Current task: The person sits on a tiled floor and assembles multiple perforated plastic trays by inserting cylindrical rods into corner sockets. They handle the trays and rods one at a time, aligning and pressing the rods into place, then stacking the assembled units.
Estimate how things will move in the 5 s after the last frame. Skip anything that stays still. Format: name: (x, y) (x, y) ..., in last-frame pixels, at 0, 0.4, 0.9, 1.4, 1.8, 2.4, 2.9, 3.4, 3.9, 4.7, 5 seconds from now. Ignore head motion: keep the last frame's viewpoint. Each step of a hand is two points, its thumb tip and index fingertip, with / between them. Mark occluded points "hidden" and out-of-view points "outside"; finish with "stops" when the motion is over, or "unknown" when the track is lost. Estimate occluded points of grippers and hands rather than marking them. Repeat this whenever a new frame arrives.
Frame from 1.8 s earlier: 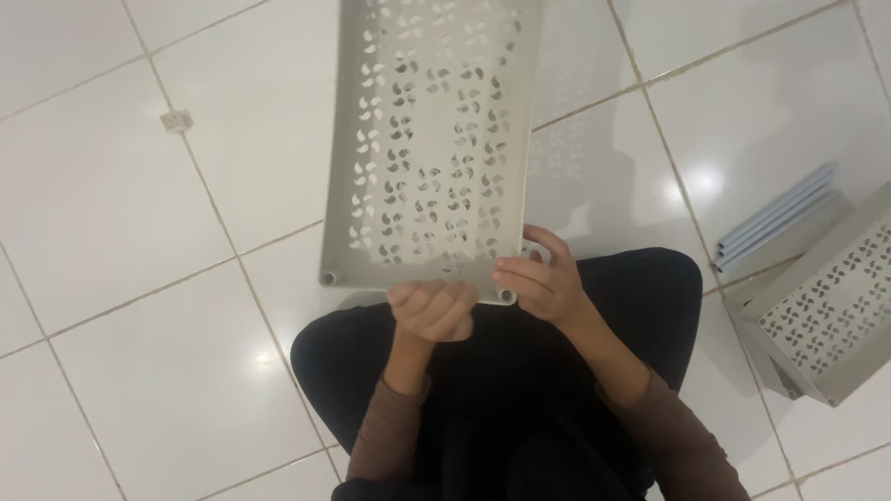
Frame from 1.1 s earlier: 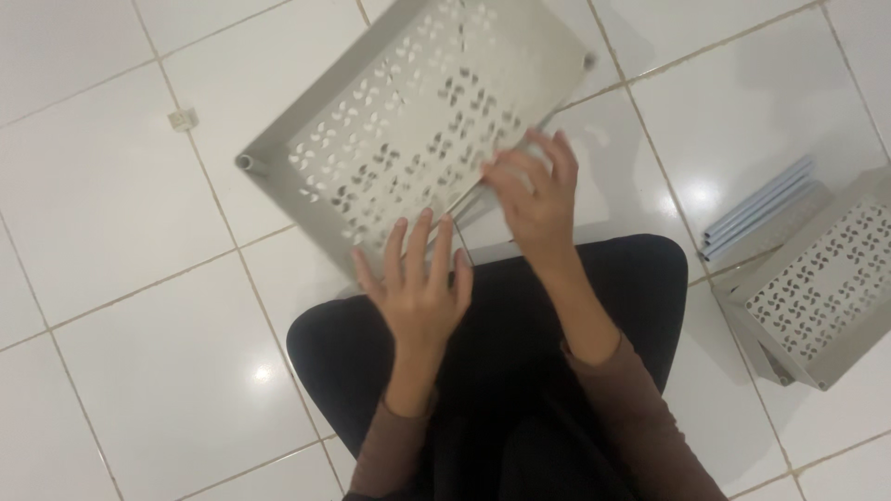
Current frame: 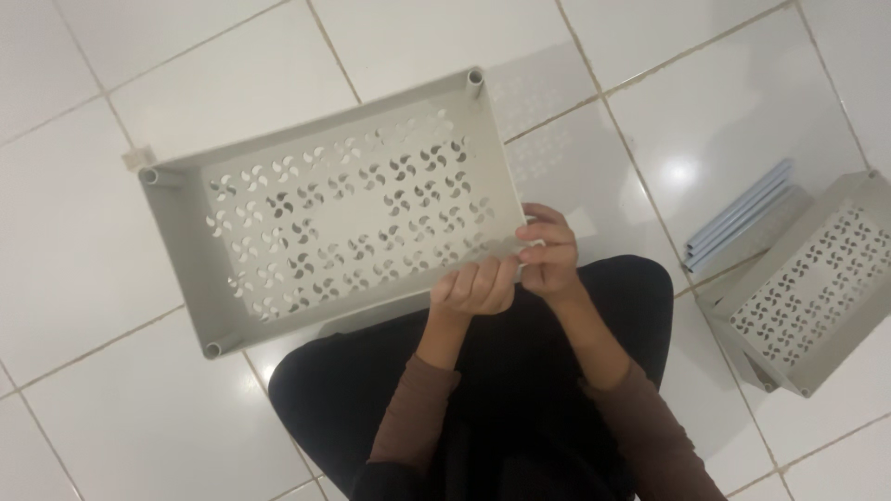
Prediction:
two-tier gray tray rack with rods: (341, 216) (345, 181) (351, 121) (349, 129) (360, 135) (392, 128) (344, 178) (342, 201) (346, 205) (363, 99) (355, 143)
left hand: (505, 264)/(507, 258) (496, 268)/(496, 245) (346, 246)/(345, 253) (470, 273)/(459, 264) (480, 287)/(463, 280) (383, 288)/(364, 284) (458, 266)/(446, 243) (496, 250)/(505, 224) (495, 263)/(500, 244) (429, 230)/(428, 228) (466, 263)/(464, 245)
right hand: (515, 246)/(521, 253) (524, 235)/(513, 238) (534, 204)/(492, 183) (458, 248)/(472, 240) (463, 256)/(484, 254) (507, 163)/(459, 161) (457, 238)/(449, 223) (534, 204)/(515, 203) (494, 227)/(515, 225) (537, 192)/(505, 168) (493, 229)/(471, 225)

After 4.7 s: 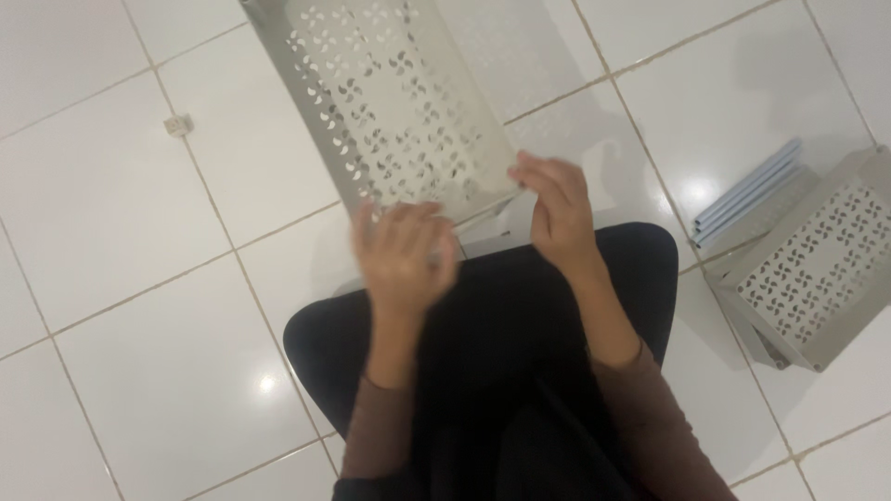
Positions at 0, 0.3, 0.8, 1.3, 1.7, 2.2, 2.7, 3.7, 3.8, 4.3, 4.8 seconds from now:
two-tier gray tray rack with rods: (387, 100) (377, 141) (387, 139) (412, 126) (410, 158) (344, 206) (347, 213) (337, 124) (335, 132) (340, 137) (403, 111)
left hand: (442, 226)/(441, 225) (475, 262)/(473, 244) (488, 281)/(478, 270) (419, 278)/(410, 289) (383, 268)/(378, 264) (503, 261)/(498, 247) (514, 274)/(499, 266) (442, 250)/(432, 254) (439, 252)/(428, 248) (446, 257)/(436, 249) (414, 259)/(408, 268)
right hand: (546, 198)/(517, 173) (502, 232)/(482, 225) (473, 255)/(498, 246) (513, 221)/(486, 205) (533, 174)/(550, 152) (522, 245)/(507, 229) (500, 258)/(506, 243) (477, 221)/(443, 217) (455, 229)/(441, 225) (439, 245)/(451, 233) (492, 226)/(461, 212)

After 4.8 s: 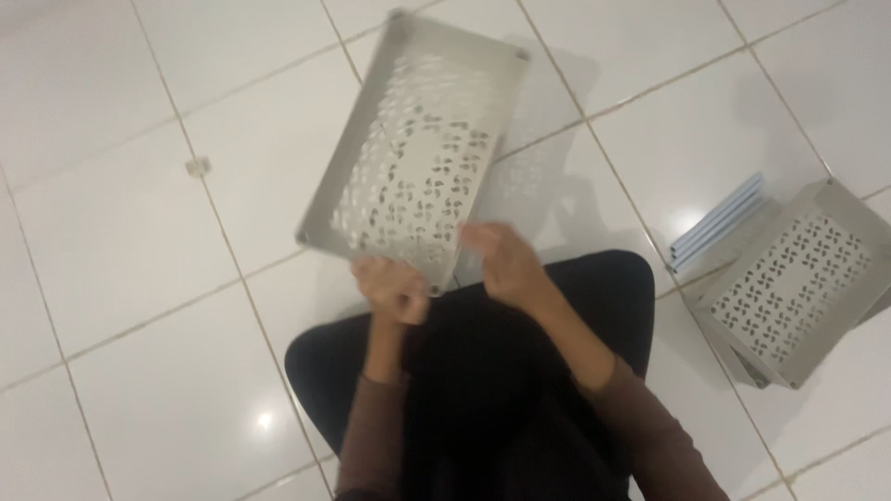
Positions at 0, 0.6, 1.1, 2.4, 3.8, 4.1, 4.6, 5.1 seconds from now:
two-tier gray tray rack with rods: (415, 153) (398, 192) (394, 207) (471, 51) (418, 138) stops
gray perforated plastic tray: (794, 285) (794, 285) (794, 285) (794, 285) (708, 314) (691, 302) (594, 244) (358, 202)
left hand: (420, 278)/(415, 286) (497, 241)/(489, 221) (492, 240)/(492, 228) (458, 76)/(459, 70) (606, 331)/(607, 289) (589, 312)/(587, 290) (527, 315)/(513, 286) (351, 255)/(339, 247)
right hand: (489, 252)/(463, 238) (508, 236)/(529, 206) (516, 232)/(526, 220) (567, 59)/(578, 46) (650, 375)/(678, 367) (659, 379)/(679, 363) (650, 327)/(654, 308) (399, 259)/(394, 240)

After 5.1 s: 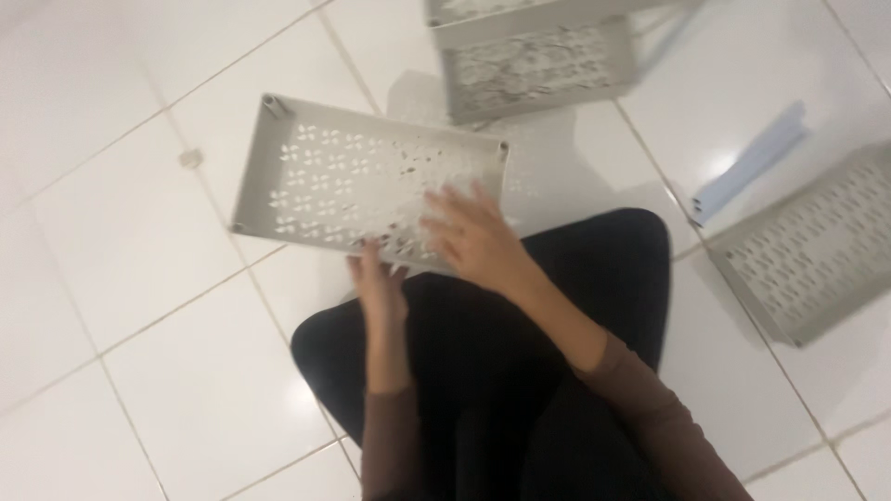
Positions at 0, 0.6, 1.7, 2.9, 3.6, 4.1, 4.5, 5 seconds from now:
gray perforated plastic tray: (373, 181) (384, 173) (348, 222) (348, 222) (376, 202) (371, 199) (359, 202) (366, 208)
light blue cylindrical rod: (732, 214) (732, 214) (732, 214) (695, 172) (494, 173) (486, 190) (461, 214) (467, 216)
left hand: (373, 244)/(358, 235) (399, 248)/(368, 224) (574, 206)/(562, 179) (621, 214)/(643, 191) (462, 232)/(461, 220) (448, 229)/(454, 225) (468, 227)/(461, 213) (472, 232)/(466, 220)
right hand: (432, 245)/(422, 222) (444, 224)/(431, 222) (617, 174)/(619, 158) (646, 209)/(655, 203) (473, 202)/(478, 191) (471, 210)/(474, 200) (463, 222)/(467, 207) (462, 223)/(460, 213)

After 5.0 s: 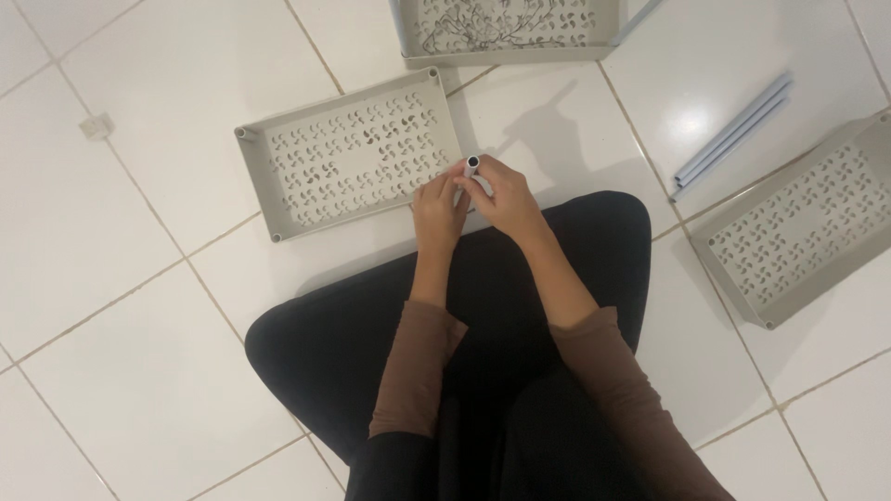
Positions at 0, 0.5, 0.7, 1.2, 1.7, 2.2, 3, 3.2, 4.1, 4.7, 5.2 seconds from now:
gray perforated plastic tray: (351, 156) (340, 148) (322, 139) (305, 109) (335, 113) (294, 145) (294, 145) (294, 145) (337, 117) stops
light blue cylindrical rod: (471, 171) (455, 175) (415, 188) (286, 218) (269, 252) stops
light blue cylindrical rod: (734, 141) (734, 141) (734, 141) (734, 141) (734, 141) (734, 141) (708, 137) (703, 126) (435, 144) (427, 164) (425, 179)
left hand: (466, 189)/(461, 176) (457, 187)/(448, 173) (428, 194)/(423, 187) (328, 214)/(310, 209) (360, 225)/(309, 232) (572, 188)/(534, 150) (624, 183)/(643, 167) (635, 178)/(653, 153) (406, 195)/(408, 179) (426, 192)/(416, 182) (427, 198)/(415, 188)
right hand: (458, 178)/(457, 168) (453, 186)/(448, 176) (462, 182)/(420, 162) (398, 183)/(376, 179) (426, 192)/(400, 185) (652, 164)/(656, 140) (642, 184)/(662, 177) (637, 179)/(654, 176) (423, 182)/(424, 166) (425, 183)/(422, 174) (426, 190)/(422, 186)

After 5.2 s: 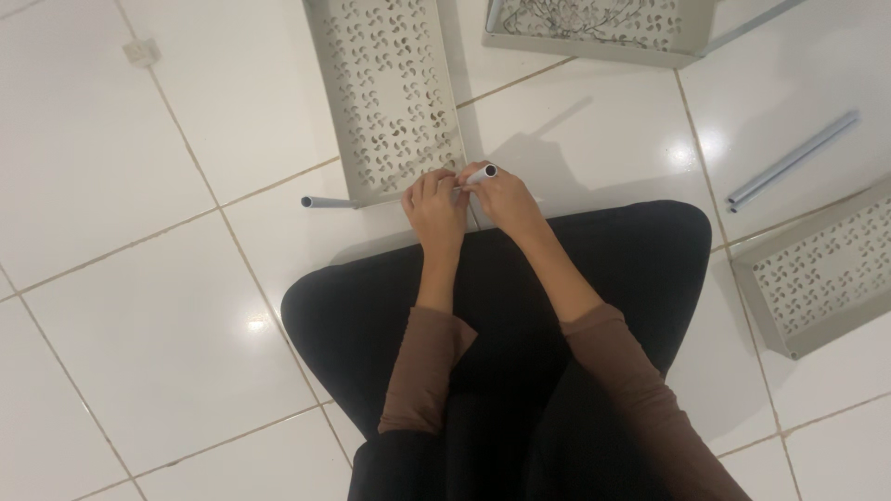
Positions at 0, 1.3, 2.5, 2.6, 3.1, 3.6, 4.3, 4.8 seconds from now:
gray perforated plastic tray: (386, 95) (381, 82) (384, 153) (378, 149) (388, 106) (405, 90) (412, 133) (412, 133)
light blue cylindrical rod: (477, 177) (470, 169) (183, 179) (183, 179) (183, 179) (183, 179) hidden hidden
left hand: (465, 191)/(456, 180) (474, 178)/(462, 159) (390, 205)/(331, 205) (384, 205)/(331, 192) (382, 184)/(343, 157) (388, 162)/(357, 135) (698, 213)/(709, 191) (672, 200)/(689, 185)
right hand: (467, 184)/(464, 180) (457, 158)/(460, 180) (428, 187)/(416, 182) (464, 147)/(443, 133) (494, 158)/(484, 129) (492, 154)/(499, 126) (705, 216)/(715, 209) (687, 191)/(712, 181)

